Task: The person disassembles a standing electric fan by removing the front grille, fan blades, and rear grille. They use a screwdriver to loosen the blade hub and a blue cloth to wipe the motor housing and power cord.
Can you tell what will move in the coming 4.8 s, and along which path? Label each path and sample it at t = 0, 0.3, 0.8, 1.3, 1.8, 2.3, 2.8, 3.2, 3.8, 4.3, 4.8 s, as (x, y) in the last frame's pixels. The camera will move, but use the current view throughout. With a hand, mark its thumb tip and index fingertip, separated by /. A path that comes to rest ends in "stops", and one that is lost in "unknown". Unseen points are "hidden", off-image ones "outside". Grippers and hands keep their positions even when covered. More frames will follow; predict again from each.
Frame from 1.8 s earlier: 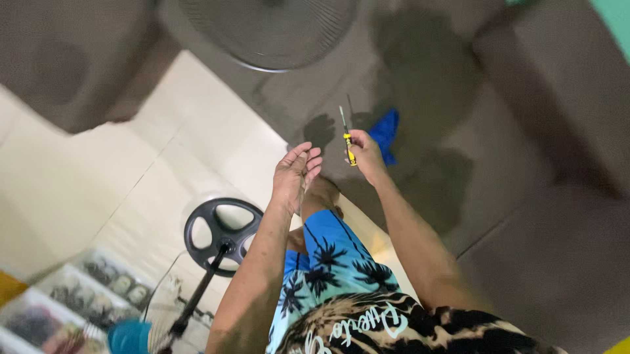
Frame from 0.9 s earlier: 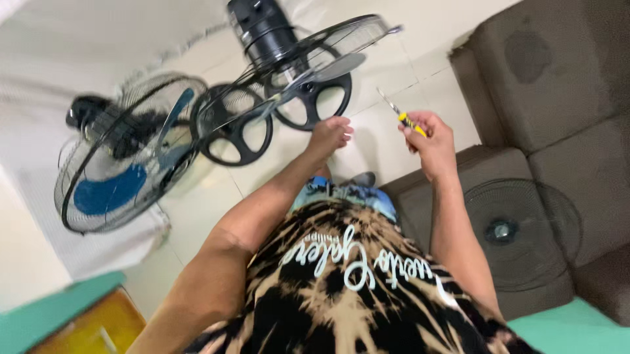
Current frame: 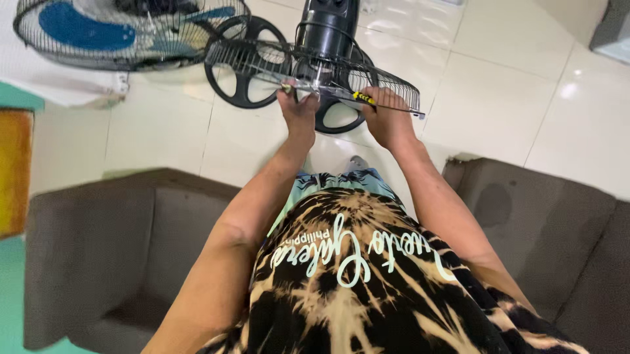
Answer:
yellow and black screwdriver: (354, 95) (344, 90) (345, 105) (365, 118) (338, 93) (327, 83) (327, 83) (322, 83) (323, 84) (329, 80) (329, 79)
silver three-blade fan propeller: (310, 87) (306, 80) (310, 78) (307, 85) (302, 76) (298, 73) (299, 70) (301, 67) (302, 71) (306, 71) (300, 73)
left hand: (315, 95)/(296, 83) (318, 89)/(288, 72) (303, 79)/(297, 75) (315, 94)/(295, 66) (310, 76)/(299, 63) (304, 82)/(298, 71) (308, 79)/(303, 71) (309, 74)/(305, 68) (318, 78)/(314, 68) (313, 76)/(308, 64) (309, 78)/(301, 69)
right hand: (363, 107)/(366, 92) (351, 100)/(353, 88) (353, 120)/(352, 103) (366, 127)/(368, 116) (347, 106)/(346, 93) (336, 92)/(334, 80) (337, 91)/(337, 75) (329, 88)/(330, 76) (327, 87)/(332, 97) (329, 86)/(340, 90) (329, 86)/(336, 76)

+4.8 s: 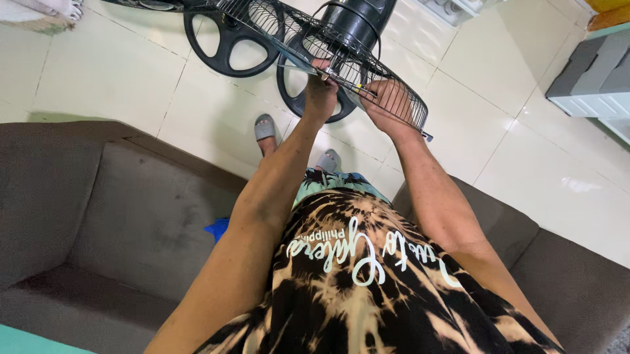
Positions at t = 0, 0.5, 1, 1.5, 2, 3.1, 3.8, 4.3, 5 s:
silver three-blade fan propeller: (326, 73) (326, 72) (327, 67) (326, 68) (322, 60) stops
left hand: (332, 81)/(329, 69) (334, 81)/(330, 66) (332, 77)/(331, 63) (316, 57)/(319, 66) (312, 53)/(316, 56) (320, 51)/(323, 56) stops
right hand: (359, 94)/(368, 86) (362, 96)/(368, 105) (359, 96)/(371, 91) (366, 82)/(371, 92) (359, 91)/(373, 77) (371, 91)/(378, 79) (371, 91)/(377, 82) (369, 90)/(373, 85) (367, 95)/(375, 77)

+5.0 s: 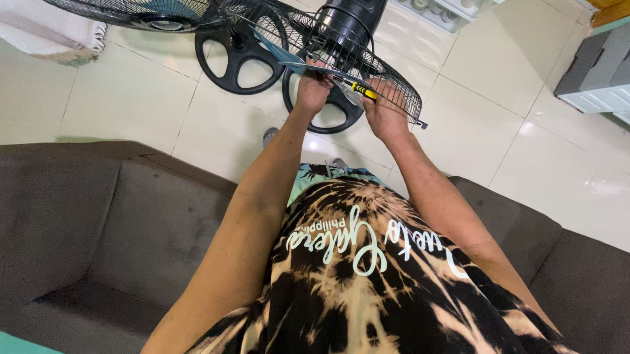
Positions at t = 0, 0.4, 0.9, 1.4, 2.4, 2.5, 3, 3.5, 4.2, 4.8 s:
yellow and black screwdriver: (356, 87) (357, 87) (358, 87) (373, 98) (413, 114) (410, 111) (406, 136) (402, 156) (382, 182) (379, 185)
silver three-blade fan propeller: (323, 71) (323, 71) (325, 71) (326, 72) (395, 63) (391, 62) (396, 70) (400, 96) (418, 130) (429, 129)
left hand: (312, 61)/(317, 67) (313, 61)/(319, 69) (311, 62)/(322, 71) (318, 66)/(323, 66) (378, 72)/(390, 58) (374, 73)/(385, 60) (376, 69)/(391, 62) (372, 102)/(389, 89) (400, 122)/(412, 118) (409, 125)/(418, 120)
right hand: (361, 99)/(368, 82) (363, 97)/(372, 83) (367, 100)/(370, 82) (379, 108)/(382, 93) (399, 102)/(399, 97) (399, 99)/(399, 95) (385, 106)/(386, 100) (402, 145)/(404, 139) (379, 174)/(379, 172) (375, 178)/(377, 173)

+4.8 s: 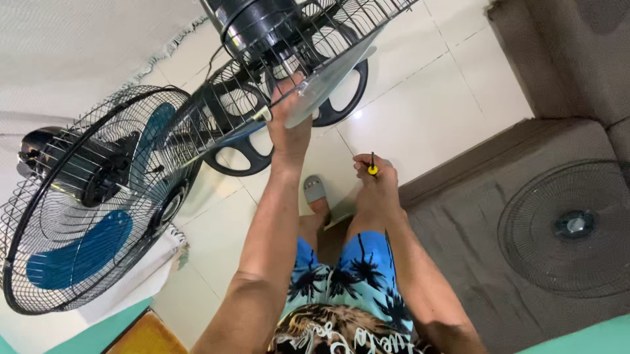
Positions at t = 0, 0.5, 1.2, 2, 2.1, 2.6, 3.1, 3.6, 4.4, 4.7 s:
yellow and black screwdriver: (372, 167) (360, 133) (492, 251) (546, 352) (536, 331) (532, 274) (525, 270) (483, 296) (512, 309) (554, 324)
silver three-blade fan propeller: (307, 90) (323, 94) outside outside outside outside (624, 279) outside stops
blue cloth: hidden hidden (416, 276) (416, 276) (416, 276) (416, 276) (416, 276) (416, 276) (481, 274) (513, 279)
left hand: (304, 94)/(302, 79) (326, 110)/(323, 90) (449, 182)/(472, 167) (534, 271)/(561, 278) (530, 258)/(560, 267) (541, 238)/(572, 251) (514, 243)/(538, 248) (498, 267)/(517, 267) (471, 270)/(482, 267) (486, 272)/(499, 268)
right hand: (359, 168)/(356, 160) (344, 130)/(346, 124) (490, 233)/(478, 232) (549, 341)/(543, 331) (538, 319)/(536, 314) (537, 265)/(536, 264) (531, 261)/(529, 258) (483, 289)/(487, 288) (511, 302)/(510, 303) (555, 315)/(554, 315)

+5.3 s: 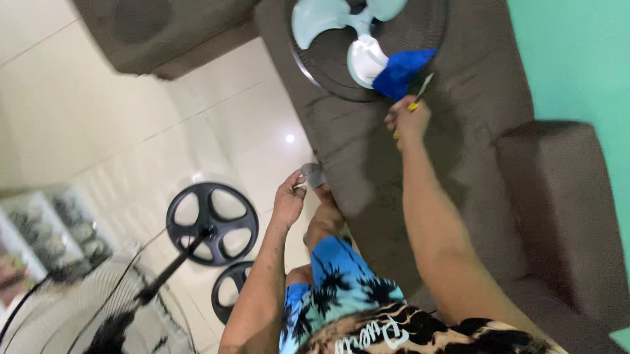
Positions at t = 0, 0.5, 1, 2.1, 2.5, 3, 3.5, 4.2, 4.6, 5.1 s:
yellow and black screwdriver: (415, 102) (255, 222) outside hidden hidden outside outside hidden hidden hidden
blue cloth: (402, 72) (468, 80) (468, 80) hidden hidden hidden hidden hidden hidden hidden
left hand: (302, 190)/(300, 170) (230, 250)/(221, 226) outside outside outside outside outside outside outside outside
right hand: (401, 101)/(400, 105) (248, 235)/(248, 234) outside outside outside outside outside outside outside outside

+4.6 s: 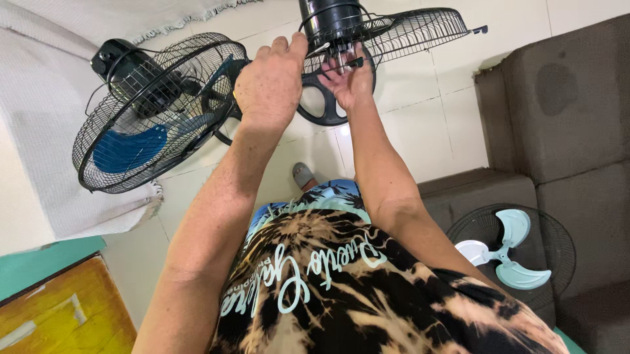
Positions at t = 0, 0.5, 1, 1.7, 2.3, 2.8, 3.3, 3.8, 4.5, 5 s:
left hand: (289, 69)/(292, 39) (289, 69)/(292, 43) (288, 67)/(291, 41) (285, 67)/(287, 42) (284, 66)/(285, 47) (282, 68)/(284, 45) (285, 63)/(286, 42) (285, 62)/(286, 41) (282, 65)/(282, 47) (281, 69)/(282, 49)
right hand: (357, 49)/(345, 52) (351, 46)/(350, 44) (352, 44)/(343, 48) (347, 44)/(344, 42) (346, 47)/(345, 41) (351, 43)/(336, 46) (345, 52)/(344, 42) (351, 47)/(342, 43) (343, 47)/(341, 40) (349, 49)/(340, 47)

